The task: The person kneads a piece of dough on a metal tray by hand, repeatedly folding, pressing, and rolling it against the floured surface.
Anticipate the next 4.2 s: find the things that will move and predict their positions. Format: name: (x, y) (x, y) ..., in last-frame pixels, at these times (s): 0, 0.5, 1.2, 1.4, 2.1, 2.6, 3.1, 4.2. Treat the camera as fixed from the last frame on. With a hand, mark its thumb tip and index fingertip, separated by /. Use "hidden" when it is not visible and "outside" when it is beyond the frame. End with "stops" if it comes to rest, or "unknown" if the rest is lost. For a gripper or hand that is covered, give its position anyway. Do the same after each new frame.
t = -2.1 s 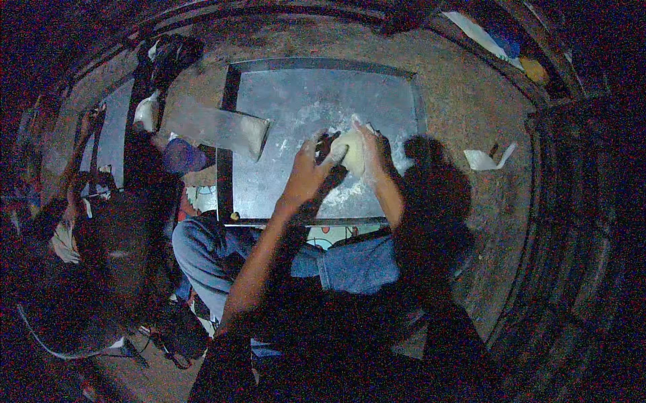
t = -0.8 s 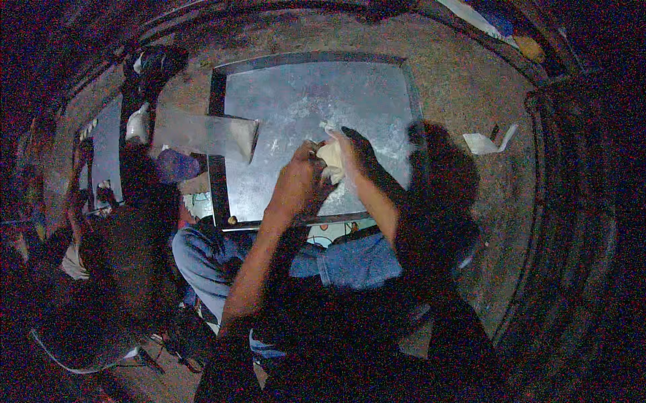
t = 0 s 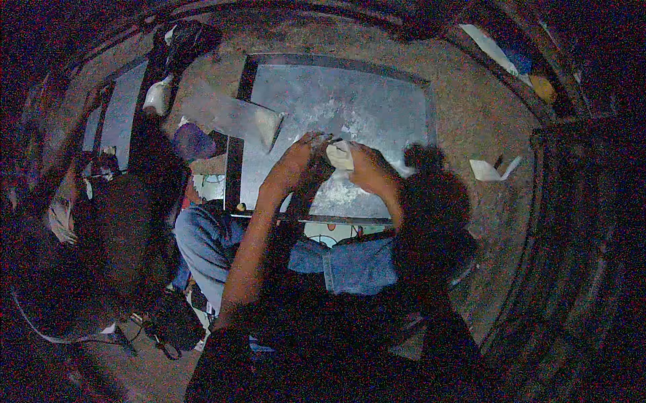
pale dough lump: (340, 156) (345, 178) (344, 166) (340, 163) (331, 159) (329, 158) (323, 160) (338, 155)
left hand: (326, 163)/(331, 138) (325, 180)/(332, 167) (335, 177)/(331, 169) (330, 173)/(328, 155) (333, 180)/(329, 179) (320, 198)/(321, 185) (308, 183)/(310, 175) (324, 169)/(319, 162)
right hand: (348, 173)/(342, 147) (339, 205)/(341, 197) (350, 199)/(347, 182) (342, 188)/(344, 183) (352, 175)/(351, 173) (329, 180)/(331, 179) (343, 178)/(339, 171) (334, 177)/(336, 158)

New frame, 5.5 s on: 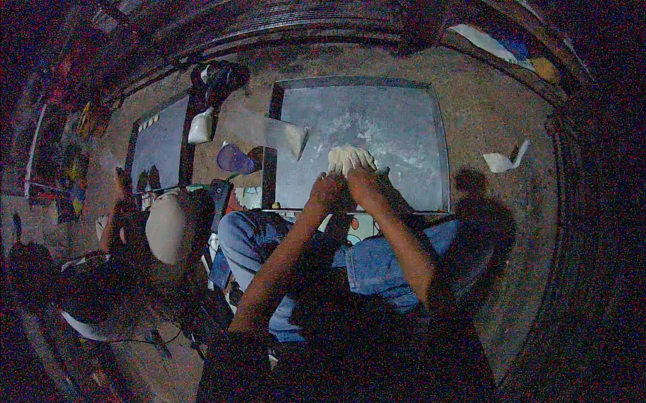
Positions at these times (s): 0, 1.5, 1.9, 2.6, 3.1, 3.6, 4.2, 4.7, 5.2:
left hand: (345, 197)/(343, 183) (356, 186)/(350, 179) (359, 200)/(354, 194) (350, 206)/(344, 199) (367, 194)/(363, 182) (368, 198)/(363, 187) (346, 197)/(343, 192) (344, 189)/(341, 185) (336, 185)/(334, 169)
right hand: (353, 175)/(350, 164) (358, 171)/(360, 158) (368, 164)/(366, 153) (367, 190)/(369, 189) (370, 195)/(372, 190) (377, 197)/(379, 193) (364, 182)/(365, 178) (353, 189)/(354, 184) (368, 188)/(369, 175)

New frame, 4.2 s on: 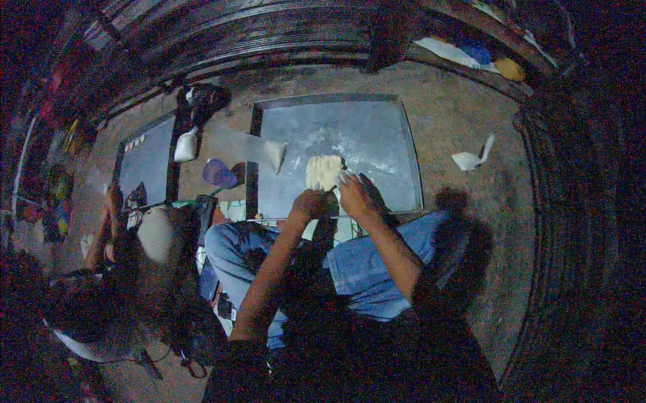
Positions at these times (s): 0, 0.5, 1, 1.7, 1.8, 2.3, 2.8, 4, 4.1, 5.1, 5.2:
left hand: (327, 205)/(324, 201) (323, 197)/(320, 194) (315, 195)/(313, 180) (317, 189)/(311, 183) (318, 183)/(312, 178) (316, 175)/(316, 162) (331, 173)/(329, 166) (338, 189)/(338, 174) (334, 196)/(334, 180) (327, 213)/(325, 199) (323, 216)/(323, 203)
right hand: (341, 188)/(341, 184) (333, 197)/(333, 192) (345, 193)/(345, 180) (354, 188)/(351, 170) (352, 184)/(350, 169) (344, 175)/(339, 161) (348, 167)/(351, 161) (349, 194)/(350, 182) (349, 191)/(352, 183) (347, 201)/(345, 193) (333, 202)/(331, 197)

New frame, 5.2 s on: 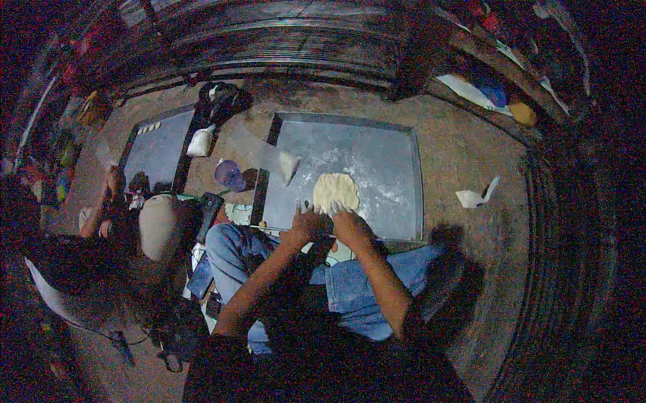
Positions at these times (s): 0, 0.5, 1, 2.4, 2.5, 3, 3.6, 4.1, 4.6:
pale dough lump: (336, 192) (336, 191) (335, 190) (323, 187) (332, 190) (330, 187) (338, 189) stops
left hand: (323, 230)/(324, 217) (318, 208)/(315, 200) (324, 200)/(321, 182) (340, 187)/(341, 179) (350, 193)/(349, 188) (349, 206)/(350, 199) (333, 217)/(332, 202) (346, 219)/(344, 210) (344, 227)/(341, 225)
right hand: (336, 219)/(334, 214) (337, 224)/(338, 223) (328, 219)/(331, 218) (316, 217)/(320, 208) (327, 215)/(328, 212) (321, 215)/(322, 211) (340, 214)/(343, 209) (356, 214)/(358, 205) (344, 210)/(346, 208)

